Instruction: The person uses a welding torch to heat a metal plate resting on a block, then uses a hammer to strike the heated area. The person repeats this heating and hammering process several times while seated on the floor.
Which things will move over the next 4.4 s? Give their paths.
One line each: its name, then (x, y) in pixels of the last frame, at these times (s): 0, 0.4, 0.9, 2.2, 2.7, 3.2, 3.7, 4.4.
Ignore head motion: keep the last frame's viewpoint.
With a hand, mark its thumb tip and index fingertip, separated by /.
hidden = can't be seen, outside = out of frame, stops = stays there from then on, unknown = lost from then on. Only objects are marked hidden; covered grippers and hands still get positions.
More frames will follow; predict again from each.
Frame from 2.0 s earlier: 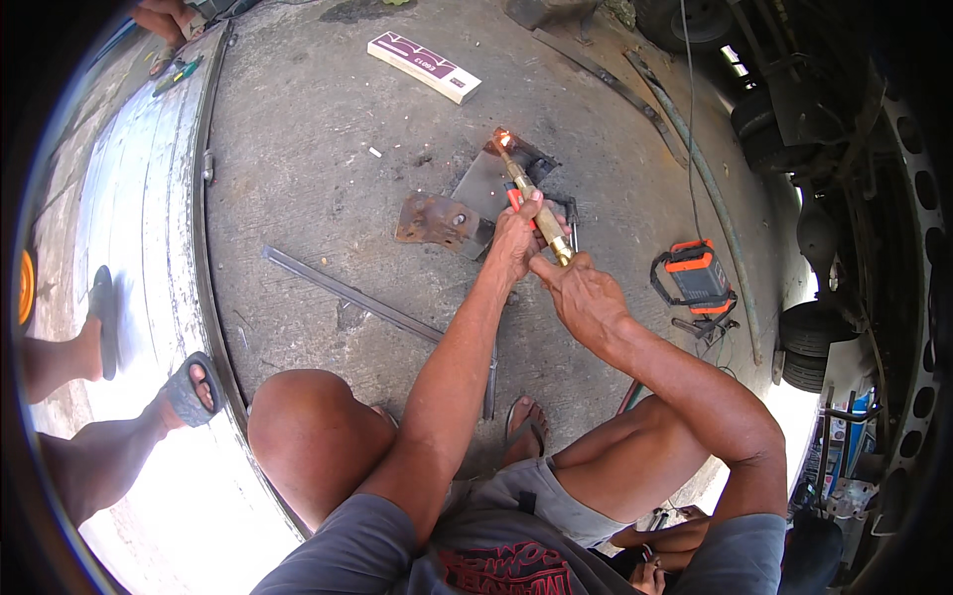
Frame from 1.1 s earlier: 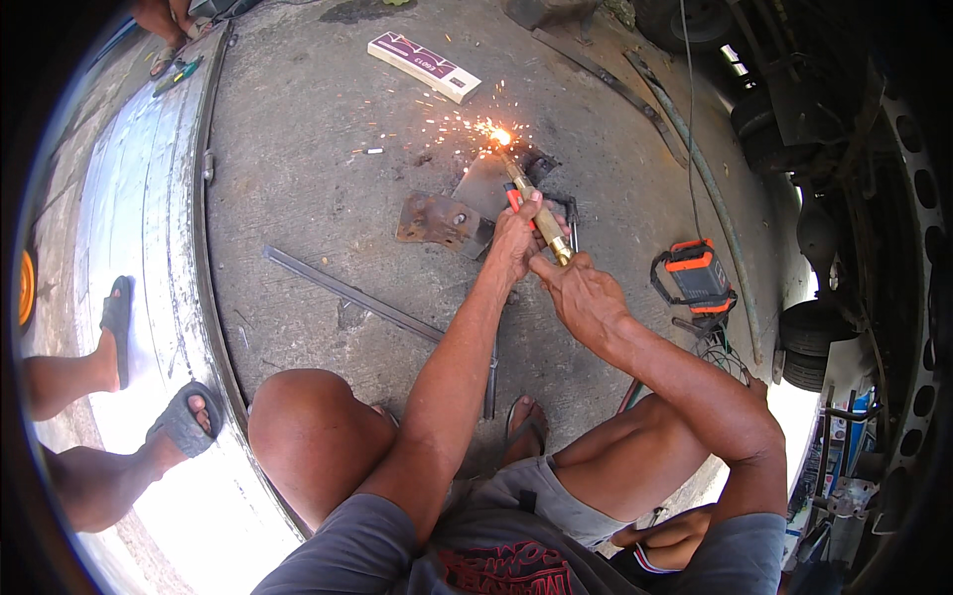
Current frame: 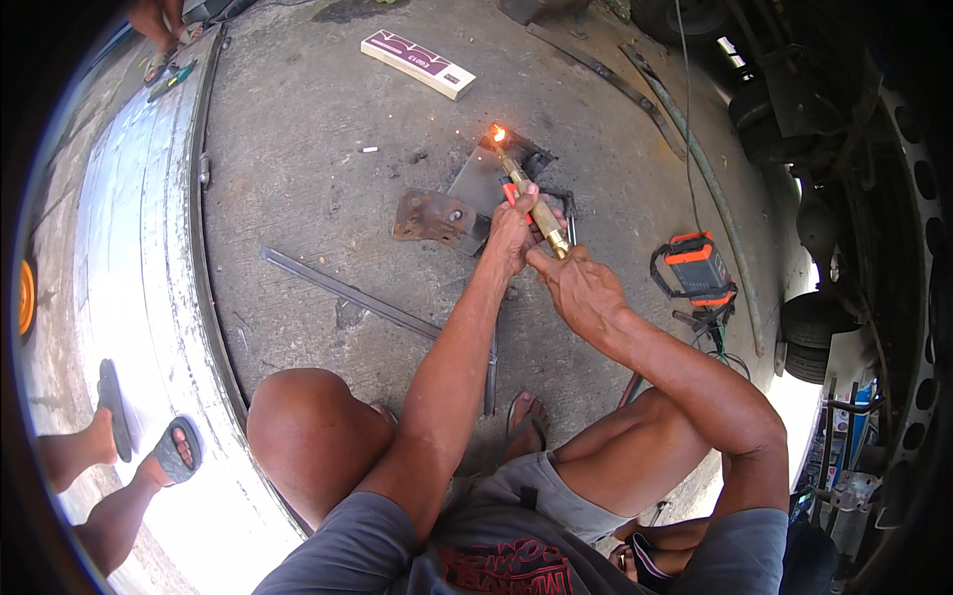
right hand: (548, 273)/(545, 263) (550, 273)/(545, 263) (561, 276)/(546, 260) (565, 271)/(553, 259) (566, 272)/(554, 258) (571, 273)/(558, 258) (574, 272)/(561, 255) (563, 268)/(560, 255)

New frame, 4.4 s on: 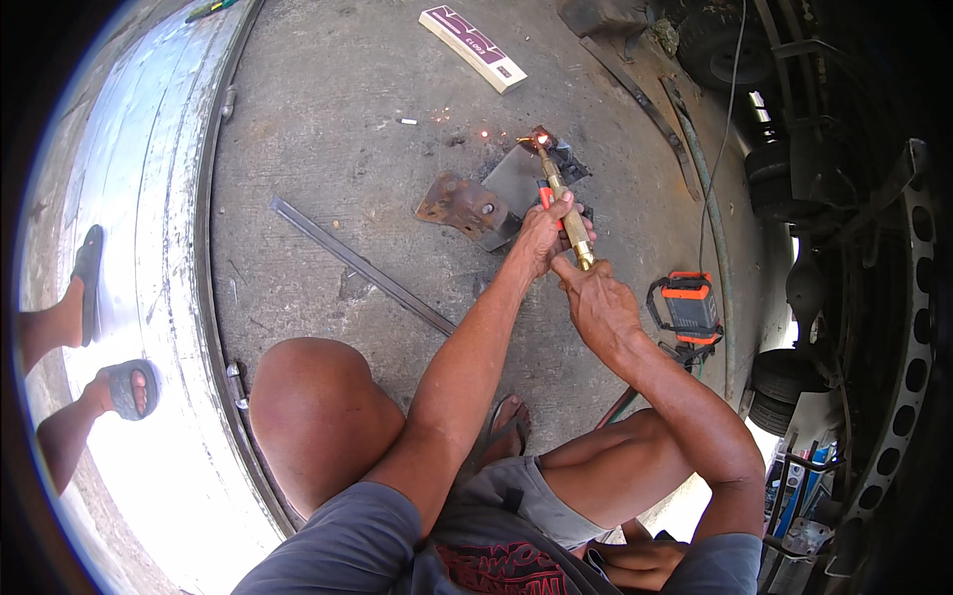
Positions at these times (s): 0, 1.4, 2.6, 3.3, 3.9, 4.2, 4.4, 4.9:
brass welding torch: (567, 211) (569, 211) (569, 212) (588, 203) (680, 313) (665, 309) (655, 279) (634, 226)
red lighter: (546, 198) (546, 197) (547, 197) (559, 187) (627, 316) (554, 336) (533, 380) hidden
left hand: (569, 190)/(580, 208) (570, 190)/(581, 209) (569, 190)/(579, 209) (590, 182)/(599, 200) (639, 332)/(611, 334) (559, 349)/(539, 340) (538, 391)/(513, 375) (493, 343)/(465, 350)
right hand: (569, 283)/(569, 270) (568, 284)/(567, 272) (578, 287)/(571, 271) (598, 288)/(599, 268) (640, 356)/(636, 355) (648, 327)/(636, 337) (654, 287)/(638, 295) (646, 247)/(625, 245)

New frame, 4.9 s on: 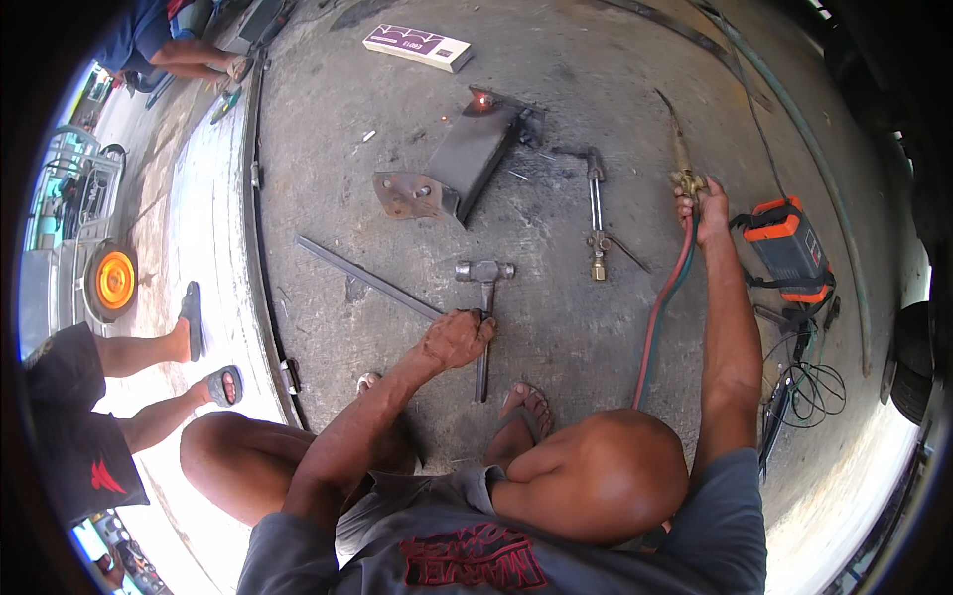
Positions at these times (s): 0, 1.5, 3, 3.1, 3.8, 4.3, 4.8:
ball-peen hammer: (487, 306) (492, 309) (477, 103) (476, 103) (466, 96) (492, 104) (480, 103)
long gray metal bar: (383, 286) (383, 286) (393, 288) (393, 289) (384, 312) (397, 319) (396, 322)
left hand: (494, 324)/(475, 334) (449, 352)/(398, 338) (432, 296)/(421, 314) (428, 293)/(417, 312) (401, 320)/(402, 337) (408, 327)/(409, 337) (408, 330)/(412, 326)
right hand: (708, 176)/(680, 180) (480, 318)/(500, 315) (510, 116)/(493, 87) (516, 122)/(499, 94) (511, 118)/(493, 95) (518, 119)/(504, 96) (515, 126)/(507, 104)

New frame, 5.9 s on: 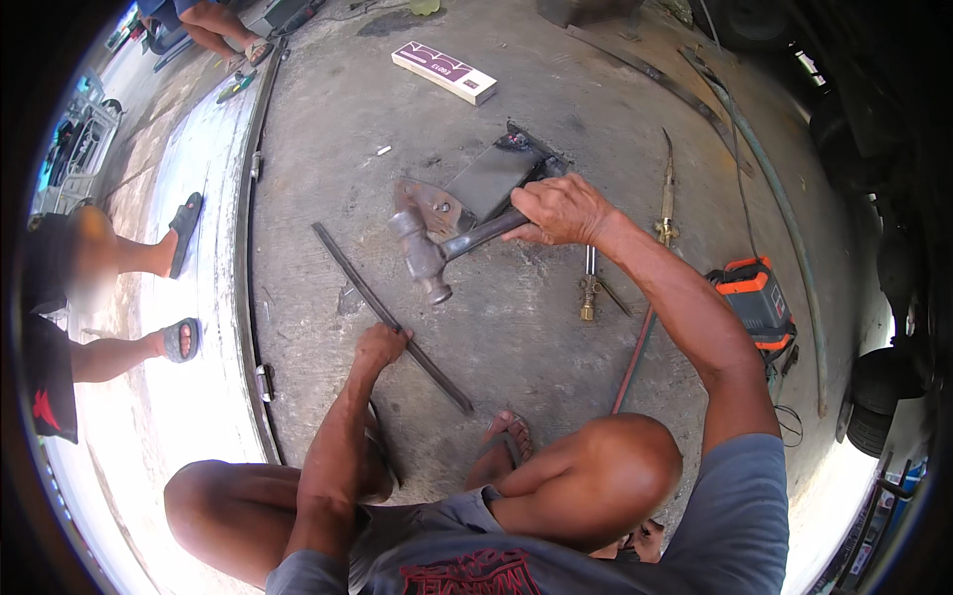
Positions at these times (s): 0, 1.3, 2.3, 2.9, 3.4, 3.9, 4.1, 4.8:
red lighter: hidden hidden hidden hidden (404, 152) (359, 116) (411, 32) hidden
ball-peen hammer: (469, 239) (506, 186) (519, 202) (529, 334) (526, 338) (553, 336) stops
rusty steel bracket with end plates: (481, 181) (481, 181) (481, 181) (481, 181) (503, 158) (469, 151) (452, 118) (478, 204)
left hand: (411, 332)/(389, 341) (405, 335)/(384, 353) (408, 338)/(382, 355) (401, 189)/(384, 186) (427, 166)/(418, 167) (382, 127)/(362, 132) (417, 59)/(397, 56) (474, 303)/(468, 294)
right hand: (515, 219)/(541, 202) (528, 215)/(547, 230) (531, 240)/(544, 259) (546, 380)/(558, 374) (541, 391)/(550, 388) (551, 386)/(559, 393) stops

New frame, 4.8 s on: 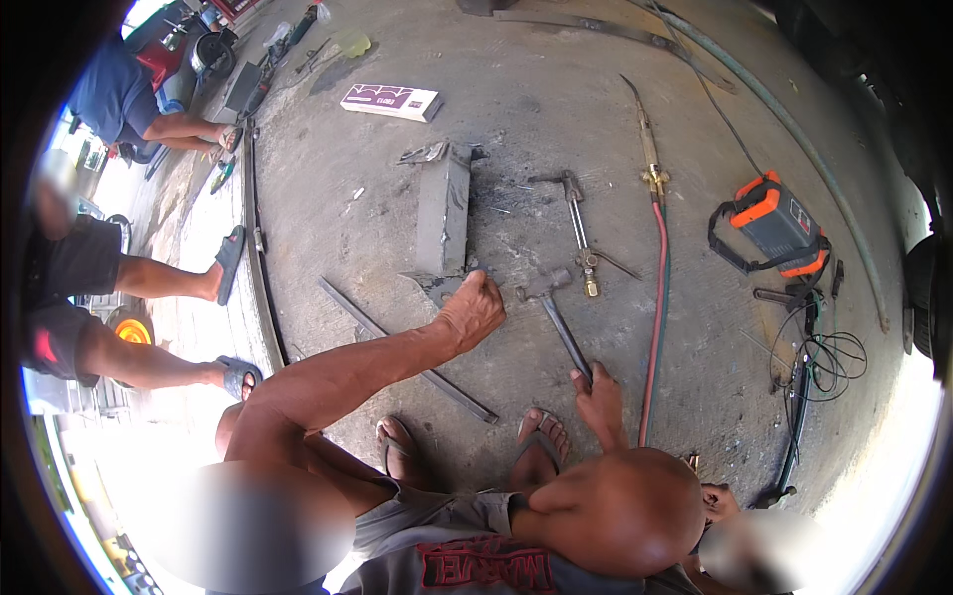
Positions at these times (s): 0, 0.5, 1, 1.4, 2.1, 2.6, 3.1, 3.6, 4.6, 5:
brass welding torch: (649, 144) (649, 144) (649, 144) (649, 144) (649, 144) (643, 144) (648, 130) (663, 197) (507, 242) (547, 313)
ball-peen hammer: (561, 324) (561, 324) (558, 327) (564, 326) (564, 326) (555, 342) stops
rusty steel bracket with end plates: (442, 219) (438, 215) (431, 145) (483, 129) (479, 139) stops
left hand: (474, 312)/(466, 305) (482, 302)/(473, 302) (463, 211)/(457, 212) (446, 160)/(456, 154) (416, 165)/(436, 160) (407, 210)/(424, 197) (428, 368)/(451, 331) (474, 379)/(475, 370) (437, 395)/(434, 384) (495, 325)/(458, 306)
right hand: (575, 373)/(586, 374) (584, 373)/(596, 362) (579, 375)/(592, 364) (577, 376)/(591, 364) (589, 363)/(603, 351) (640, 221)/(665, 215) (661, 182)/(655, 173) (680, 275)/(659, 254) (557, 310)/(564, 288) (570, 388)/(582, 385)

